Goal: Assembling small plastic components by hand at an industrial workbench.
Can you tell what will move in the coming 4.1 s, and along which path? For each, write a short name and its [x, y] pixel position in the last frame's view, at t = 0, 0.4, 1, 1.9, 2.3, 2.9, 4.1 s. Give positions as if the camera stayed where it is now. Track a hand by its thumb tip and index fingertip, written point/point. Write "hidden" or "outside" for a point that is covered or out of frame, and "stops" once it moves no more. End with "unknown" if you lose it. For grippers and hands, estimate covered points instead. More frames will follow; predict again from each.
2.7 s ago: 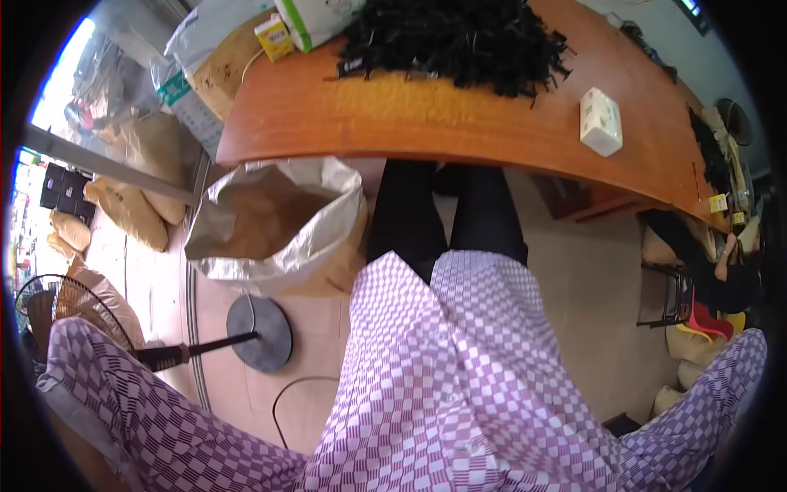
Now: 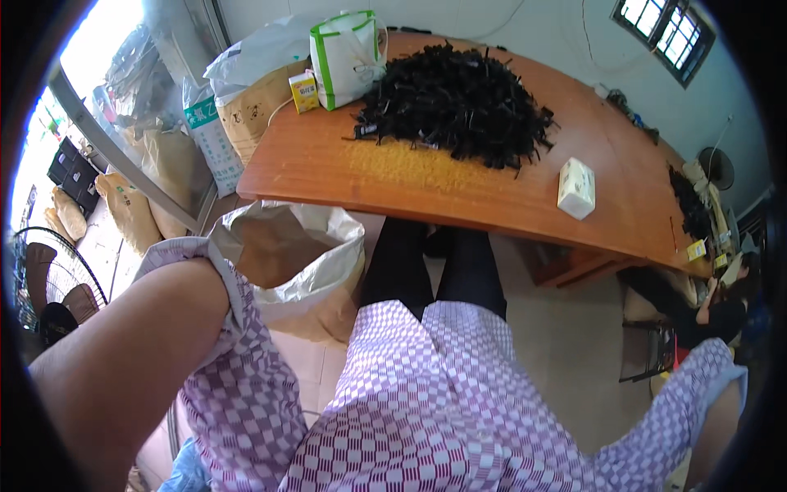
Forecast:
yellow and white drink carton with straw: [304, 91] [304, 91] [304, 91] [315, 120] [422, 179] [455, 233] [512, 252]

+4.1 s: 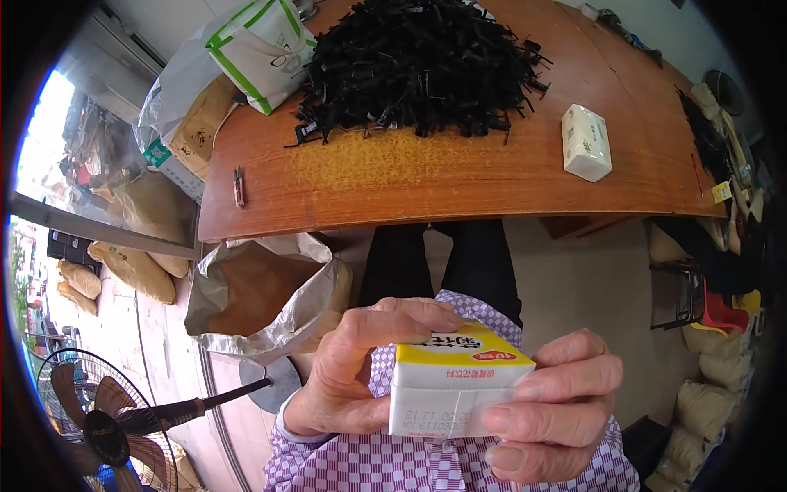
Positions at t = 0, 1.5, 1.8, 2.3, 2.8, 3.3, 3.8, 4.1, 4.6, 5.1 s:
yellow and white drink carton with straw: [455, 381] [250, 169] [228, 144] [238, 132] stops
small black plastic part with stem: [307, 132] [307, 132] [307, 132] [307, 132] [305, 140] [332, 166] [342, 187] [365, 202] [426, 281] [467, 321]
thin metal hand tool: hidden hidden hidden hidden hidden [367, 132] [380, 157] [392, 181] [422, 241] hidden
left hand: [424, 421]/[420, 336] [259, 191]/[242, 174] [230, 153]/[215, 148] [247, 168]/[227, 163] [305, 161]/[301, 141] [332, 182]/[329, 164] [337, 189]/[347, 189] [345, 200]/[365, 199] [417, 280]/[421, 272] [454, 309]/[455, 270]
right hand: [478, 462]/[484, 460] [457, 203]/[453, 192] [467, 201]/[464, 198] [463, 204]/[462, 199] [461, 205]/[462, 200] [400, 147]/[388, 133] [415, 148]/[407, 147] [416, 169]/[413, 164] [430, 260]/[421, 266] [461, 297]/[447, 295]

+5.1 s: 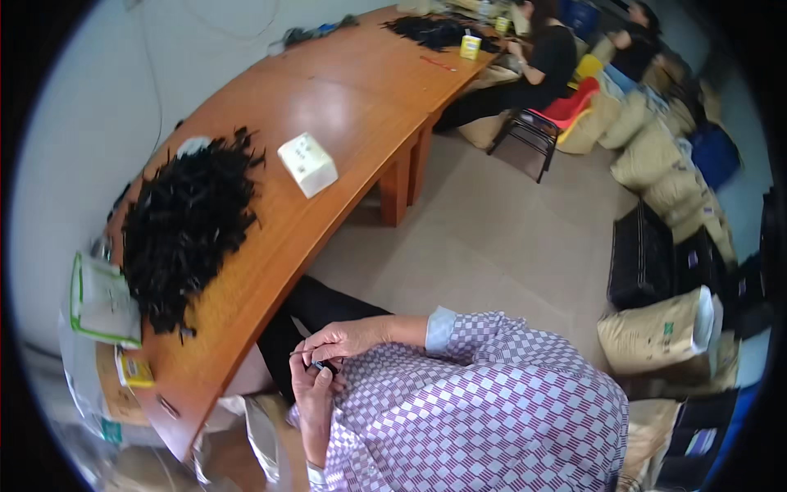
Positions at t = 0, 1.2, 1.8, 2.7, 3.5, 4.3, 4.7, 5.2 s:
small black plastic part with stem: [322, 365] [303, 354] [318, 362] [307, 358] [324, 362] [309, 357] [300, 370] hidden
thin metal hand tool: hidden [320, 350] [328, 356] [335, 330] [335, 336] [318, 355] [309, 364] hidden
left hand: [328, 365]/[307, 340] [328, 351]/[308, 339] [339, 363]/[319, 351] [306, 361]/[299, 337] [339, 368]/[330, 345] [323, 364]/[307, 341] [312, 374]/[299, 354] [248, 453]/[234, 442]
right hand: [316, 354]/[313, 360] [328, 347]/[321, 347] [333, 355]/[331, 358] [333, 347]/[322, 343] [333, 355]/[330, 353] [322, 353]/[311, 350] [310, 364]/[299, 364] [206, 345]/[204, 322]

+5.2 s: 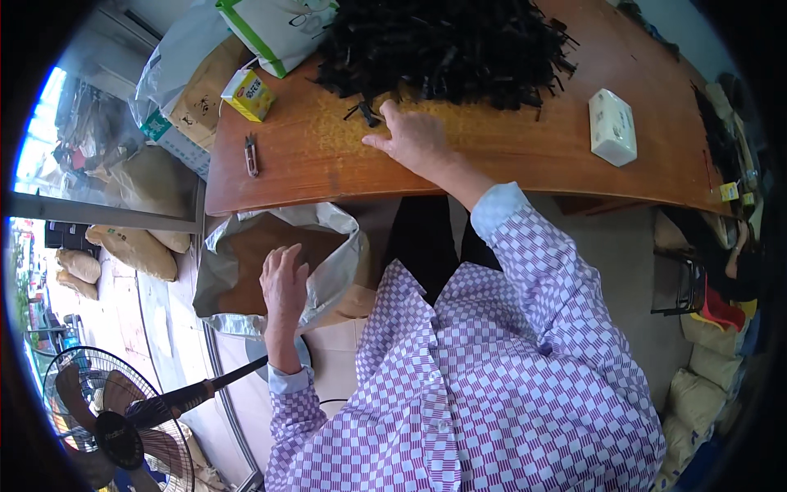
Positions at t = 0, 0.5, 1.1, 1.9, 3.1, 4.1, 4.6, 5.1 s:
small black plastic part with stem: [368, 113] [400, 126] [447, 220] [444, 257] [460, 271] [438, 278] [361, 253] hidden
thin metal hand tool: hidden hidden hidden hidden [476, 250] [444, 273] hidden hidden
left hand: [303, 268]/[298, 247] [354, 166]/[361, 157] [435, 226]/[441, 209] [438, 260]/[441, 236] [457, 281]/[460, 248] [438, 278]/[438, 264] [362, 249]/[358, 244] [370, 158]/[363, 114]
right hand: [369, 142]/[388, 120] [416, 139]/[414, 126] [458, 226]/[448, 195] [448, 255]/[431, 245] [462, 266]/[461, 262] [449, 276]/[445, 275] [441, 264]/[442, 257] [557, 139]/[563, 144]

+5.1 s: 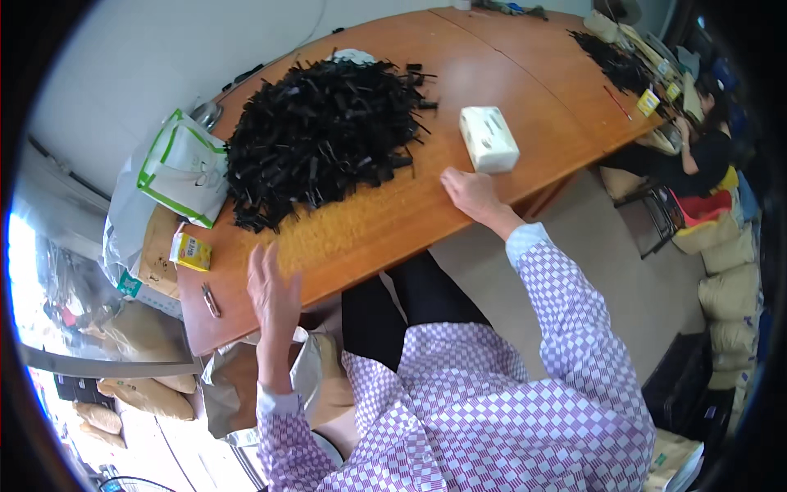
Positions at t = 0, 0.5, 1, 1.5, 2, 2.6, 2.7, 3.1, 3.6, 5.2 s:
small black plastic part with stem: hidden hidden hidden [303, 238] [312, 242] [296, 235] [289, 238] [372, 306] [389, 348] [378, 343]
small black plastic part with stem: hidden hidden hidden [323, 222] [292, 235] stops
thin metal hand tool: hidden hidden hidden hidden hidden hidden hidden [372, 263] hidden [382, 336]
left hand: [293, 276]/[270, 245] [361, 198]/[358, 173] [328, 220]/[321, 190] [310, 247]/[291, 224] [313, 256]/[303, 243] [292, 248]/[288, 240] [285, 241]/[281, 235] [366, 316]/[362, 309] [387, 356]/[384, 350] [383, 352]/[368, 330]
right hand: [445, 180]/[452, 181] [463, 155]/[469, 157] [465, 157]/[470, 157] [466, 155]/[472, 156] [461, 169]/[462, 166] [439, 188]/[444, 188] [437, 189]/[441, 187] [362, 273]/[361, 284] [391, 332]/[389, 342] [386, 335]/[375, 335]

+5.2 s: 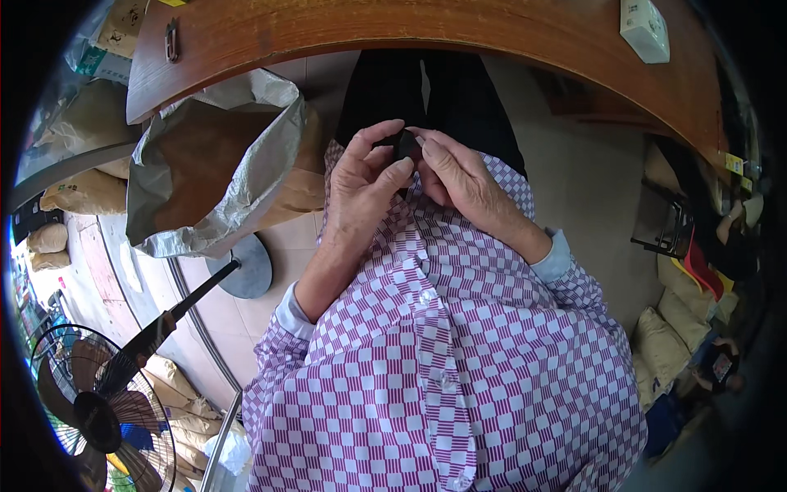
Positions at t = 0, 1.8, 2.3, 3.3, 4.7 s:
small black plastic part with stem: [407, 149] [415, 162] [416, 167] [392, 161] hidden
small black plastic part with stem: outside outside outside hidden [357, 14]
thin metal hand tool: [419, 140] [432, 142] [442, 145] [408, 165] hidden
left hand: [409, 165]/[399, 124] [398, 158]/[419, 125] [418, 182]/[421, 140] [408, 177]/[398, 155] [303, 2]/[342, 1]
right hand: [432, 142]/[404, 136] [437, 155]/[413, 152] [421, 162]/[422, 166] [413, 172]/[406, 173] [378, 5]/outside

